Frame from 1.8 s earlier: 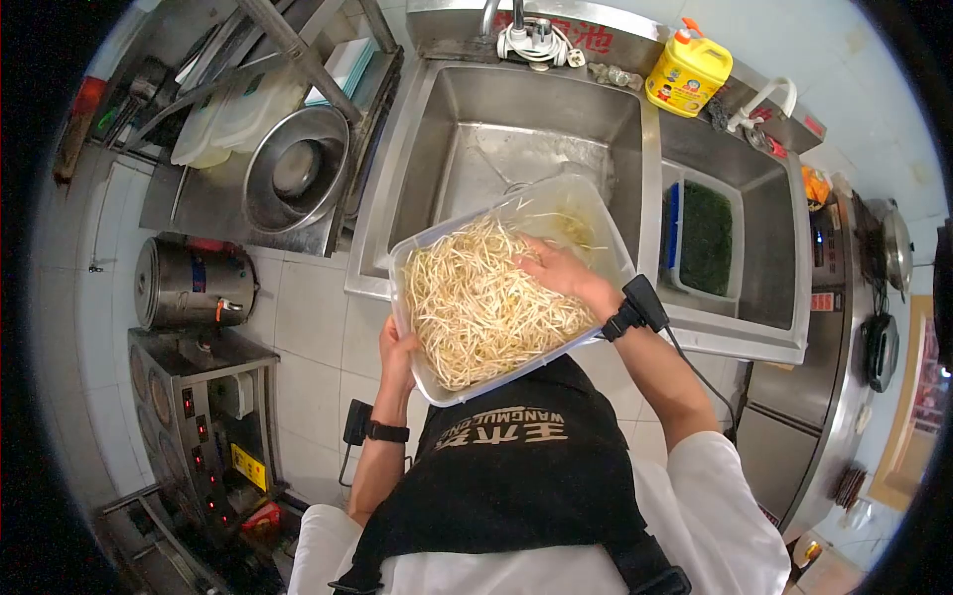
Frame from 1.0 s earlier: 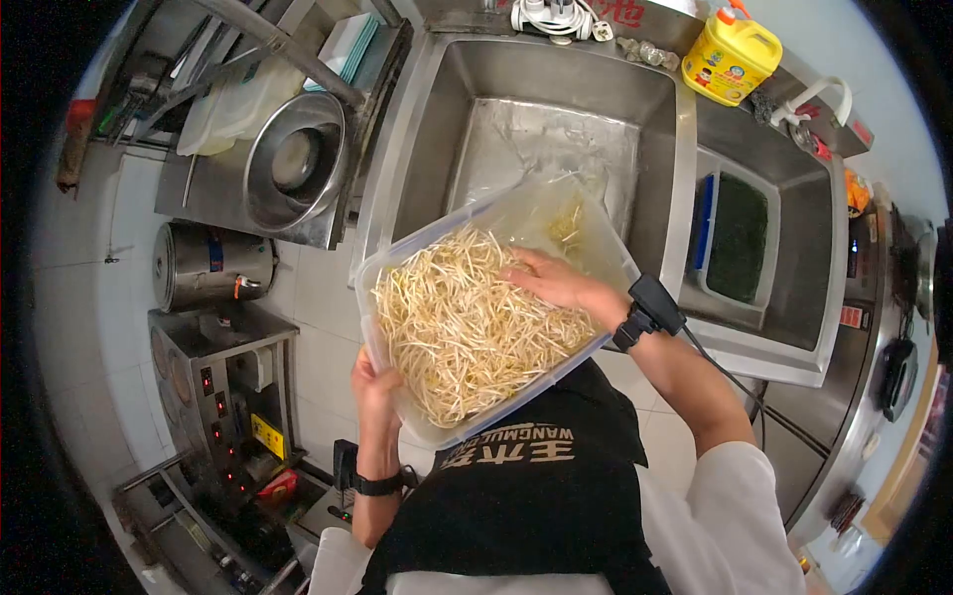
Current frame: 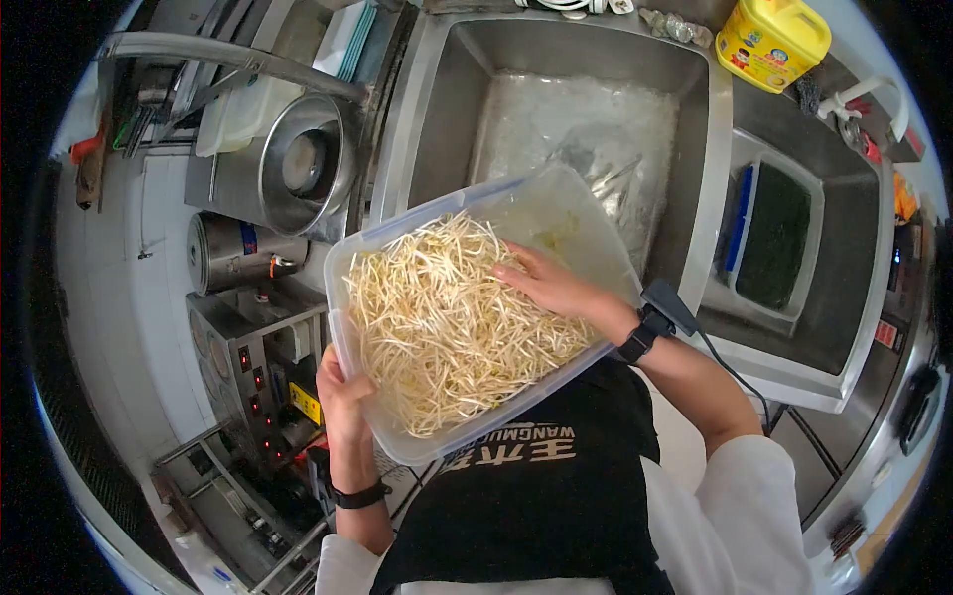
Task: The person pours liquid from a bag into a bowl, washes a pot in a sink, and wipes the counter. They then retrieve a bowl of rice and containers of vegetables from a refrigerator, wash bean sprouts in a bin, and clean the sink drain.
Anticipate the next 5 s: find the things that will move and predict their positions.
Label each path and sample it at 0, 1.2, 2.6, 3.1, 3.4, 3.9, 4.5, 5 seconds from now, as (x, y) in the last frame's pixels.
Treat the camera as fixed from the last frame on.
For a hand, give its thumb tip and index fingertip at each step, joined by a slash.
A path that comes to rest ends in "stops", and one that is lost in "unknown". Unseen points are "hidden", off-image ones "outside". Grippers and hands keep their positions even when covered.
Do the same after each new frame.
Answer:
clear plastic bin of bean sprouts: (476, 308) (477, 331) (479, 356) (466, 371) (464, 386) (451, 399) (442, 404) (429, 415)
left hand: (370, 382)/(365, 337) (376, 396)/(363, 336) (392, 408)/(379, 356) (382, 414)/(369, 361) (388, 427)/(370, 364) (383, 435)/(360, 363) (371, 436)/(348, 355) (362, 435)/(342, 358)
right hand: (497, 270)/(502, 246) (508, 288)/(505, 254) (506, 286)/(488, 263) (502, 286)/(485, 263) (499, 287)/(482, 268) (494, 294)/(482, 267) (497, 288)/(485, 265) (500, 282)/(487, 263)

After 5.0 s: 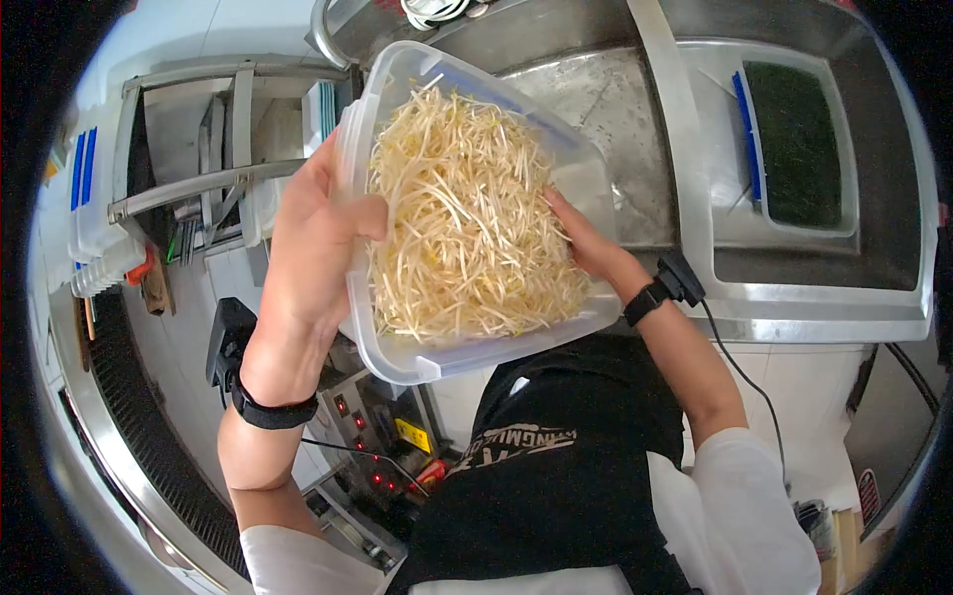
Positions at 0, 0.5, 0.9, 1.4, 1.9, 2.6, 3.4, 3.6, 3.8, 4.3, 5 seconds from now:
clear plastic bin of bean sprouts: (476, 220) (496, 206) (458, 219) (409, 217) (368, 266) (364, 257) (408, 240) (430, 230) (419, 252) (419, 240) (422, 299)
left hand: (382, 222)/(393, 129) (382, 216)/(390, 142) (350, 262)/(354, 190) (350, 267)/(362, 204) (345, 266)/(350, 214) (352, 268)/(356, 215) (367, 297)/(369, 254) (364, 299)/(374, 254) (330, 322)/(337, 277) (306, 319)/(310, 291) (307, 333)/(316, 331)
right hand: (546, 189)/(528, 193) (539, 188)/(523, 193) (551, 181)/(554, 180) (514, 156)/(517, 114) (399, 287)/(406, 267) (421, 269)/(408, 256) (448, 225)/(411, 223) (579, 95)/(568, 101) (649, 90)/(640, 93) (650, 115)/(645, 111) (556, 152)/(560, 150)

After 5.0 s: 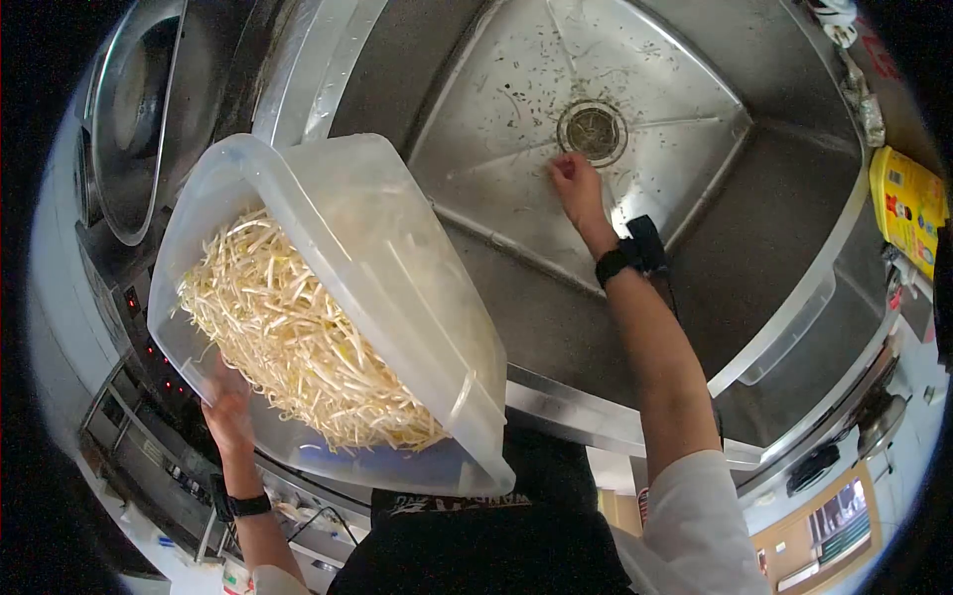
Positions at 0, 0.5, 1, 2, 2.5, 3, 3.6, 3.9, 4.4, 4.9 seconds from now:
clear plastic bin of bean sprouts: (331, 312) (325, 318) (327, 312) (329, 315) (327, 318) (328, 324) (334, 328) (331, 331) (331, 309) (315, 286)
left hand: (221, 393)/(219, 359) (203, 398)/(219, 366) (215, 395)/(222, 365) (220, 391)/(218, 370) (220, 397)/(217, 364) (204, 400)/(218, 358) (196, 401)/(216, 358) (198, 404)/(216, 362) (201, 400)/(215, 363) (215, 389)/(217, 362)
right hand: (553, 166)/(559, 164) (524, 159)/(531, 161) (532, 158)/(539, 154) (628, 171)/(632, 162) (594, 130)/(594, 119) (608, 73)/(600, 70) (597, 56)/(601, 41) (556, 63)/(557, 47) (544, 72)/(545, 68) (259, 477)/(244, 440)

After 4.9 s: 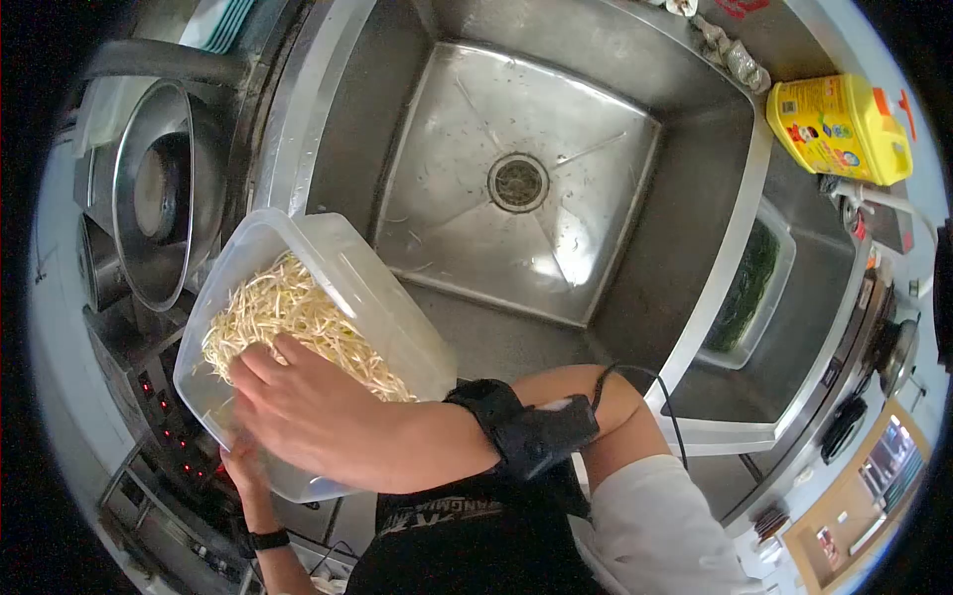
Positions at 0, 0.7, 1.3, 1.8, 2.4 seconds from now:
clear plastic bin of bean sprouts: (313, 345) (313, 367) (327, 343) (291, 384) (283, 429)
right hand: (265, 424)/(257, 397) (415, 245)/(411, 230) (505, 164)/(493, 153) (342, 380)/(346, 339) (468, 588)/(444, 546)

